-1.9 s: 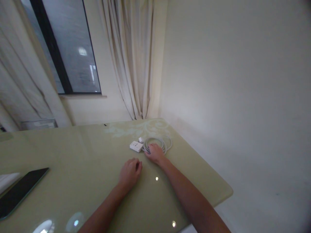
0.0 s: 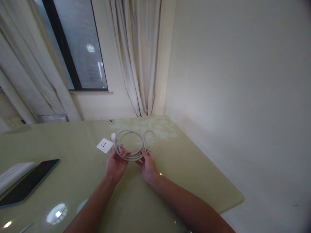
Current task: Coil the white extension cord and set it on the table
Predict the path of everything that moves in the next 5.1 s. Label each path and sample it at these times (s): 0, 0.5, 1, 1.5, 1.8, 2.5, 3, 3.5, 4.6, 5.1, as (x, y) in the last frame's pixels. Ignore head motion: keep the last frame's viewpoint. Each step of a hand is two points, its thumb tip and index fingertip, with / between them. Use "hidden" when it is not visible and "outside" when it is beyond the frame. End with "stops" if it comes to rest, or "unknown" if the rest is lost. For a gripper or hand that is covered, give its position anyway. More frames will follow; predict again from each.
white extension cord: (126, 145) (127, 143) (125, 148) (129, 149) (128, 149) (124, 149) (130, 141) (130, 144) (144, 141) (114, 134)
left hand: (116, 147)/(121, 147) (117, 148)/(121, 144) (115, 148)/(116, 149) (120, 144)/(119, 155) (120, 145)/(120, 155) (98, 139)/(99, 147) (129, 148)/(134, 148) (113, 136)/(115, 145) unknown
right hand: (141, 148)/(142, 152) (146, 145)/(145, 147) (144, 143)/(144, 148) (140, 149)/(144, 144) (140, 148)/(141, 143) (179, 132)/(176, 137) (140, 149)/(142, 151) (153, 135)/(150, 140) (252, 68)/(239, 77) (191, 75)/(193, 77)

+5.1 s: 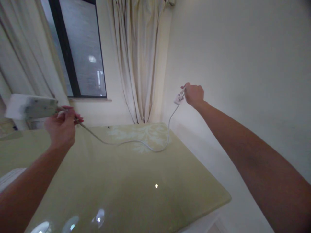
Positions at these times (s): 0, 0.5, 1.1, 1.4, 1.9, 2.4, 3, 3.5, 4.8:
white extension cord: (114, 139) (124, 124) (140, 126) (140, 128) (124, 129) (122, 136) (138, 141) (150, 137) (141, 125)
right hand: (182, 88)/(184, 89) (141, 119)/(141, 126) (136, 125)/(134, 134) (138, 122)/(137, 135) (135, 128)/(137, 122) (128, 135)/(126, 132) (173, 132)/(172, 133) (206, 119)/(205, 121) (157, 75)/(151, 88)

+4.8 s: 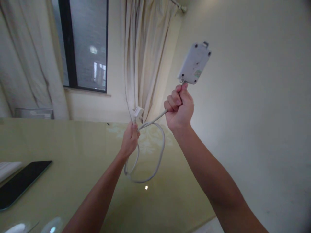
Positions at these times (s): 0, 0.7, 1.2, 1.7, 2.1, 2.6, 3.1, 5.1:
white extension cord: (155, 126) (156, 131) (149, 147) (145, 142) (143, 140) (141, 137) (128, 130) (137, 148)
left hand: (137, 123)/(137, 130) (117, 126)/(116, 132) (119, 117)/(123, 117) (147, 127)/(141, 128) (143, 126)/(139, 127) (140, 130)/(139, 128) (127, 120)/(124, 119) (82, 118)/(88, 124)
right hand: (183, 79)/(176, 91) (246, 98)/(238, 97) (183, 111)/(176, 114) (145, 123)/(138, 125) (145, 121)/(137, 130) (140, 125)/(138, 129) (128, 141)/(126, 138) (175, 122)/(171, 126)

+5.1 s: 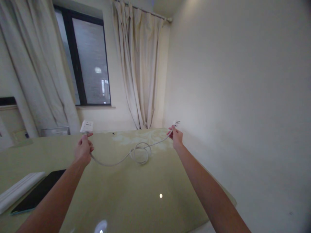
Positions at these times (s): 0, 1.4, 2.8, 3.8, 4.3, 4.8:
white extension cord: (136, 152) (136, 143) (125, 144) (131, 156) (144, 141) (138, 147)
left hand: (86, 130)/(92, 135) (130, 134)/(128, 136) (123, 128)/(121, 126) (119, 135)/(117, 132) (107, 135)/(102, 132) (114, 126)/(118, 126)
right hand: (171, 124)/(168, 129) (132, 134)/(128, 144) (130, 145)/(124, 138) (135, 149)/(132, 147) (168, 131)/(167, 136) (145, 129)/(143, 132)

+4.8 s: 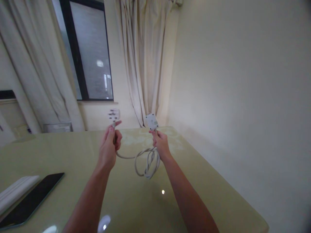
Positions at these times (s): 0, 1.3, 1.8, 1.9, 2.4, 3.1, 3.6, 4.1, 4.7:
white extension cord: (144, 152) (141, 145) (145, 154) (144, 153) (138, 151) (135, 152) (138, 163) (137, 160) (131, 161)
left hand: (116, 127)/(120, 126) (140, 136)/(134, 139) (148, 144)/(144, 144) (146, 142)/(142, 142) (137, 136)/(131, 137) (134, 135)/(129, 139) (141, 136)/(135, 138) (136, 132)/(134, 137) (132, 131)/(131, 135)
right hand: (152, 130)/(149, 133) (155, 125)/(149, 128) (148, 129)/(149, 137) (148, 129)/(148, 134) (145, 135)/(142, 129) (140, 135)/(140, 139) (138, 148)/(139, 157) (136, 146)/(137, 149) (133, 153)/(134, 152)

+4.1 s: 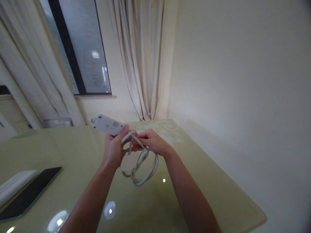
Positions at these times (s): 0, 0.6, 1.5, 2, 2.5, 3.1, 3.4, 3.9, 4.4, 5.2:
white extension cord: (132, 154) (126, 155) (138, 156) (154, 163) (153, 158) (107, 148) stops
left hand: (130, 125)/(128, 130) (126, 124)/(126, 129) (134, 138)/(131, 138) (144, 152)/(149, 152) (146, 171)/(147, 154) (110, 154)/(103, 149) (107, 159)/(105, 157) (113, 160)/(114, 157) (110, 161)/(111, 157) (109, 161)/(107, 158)
right hand: (131, 139)/(132, 143) (129, 146)/(130, 146) (144, 163)/(142, 160) (164, 155)/(159, 155) (179, 151)/(174, 149) (156, 158)/(153, 153) (154, 157)/(151, 152) (152, 159)/(150, 156) (153, 160)/(152, 158) (149, 154)/(148, 152)

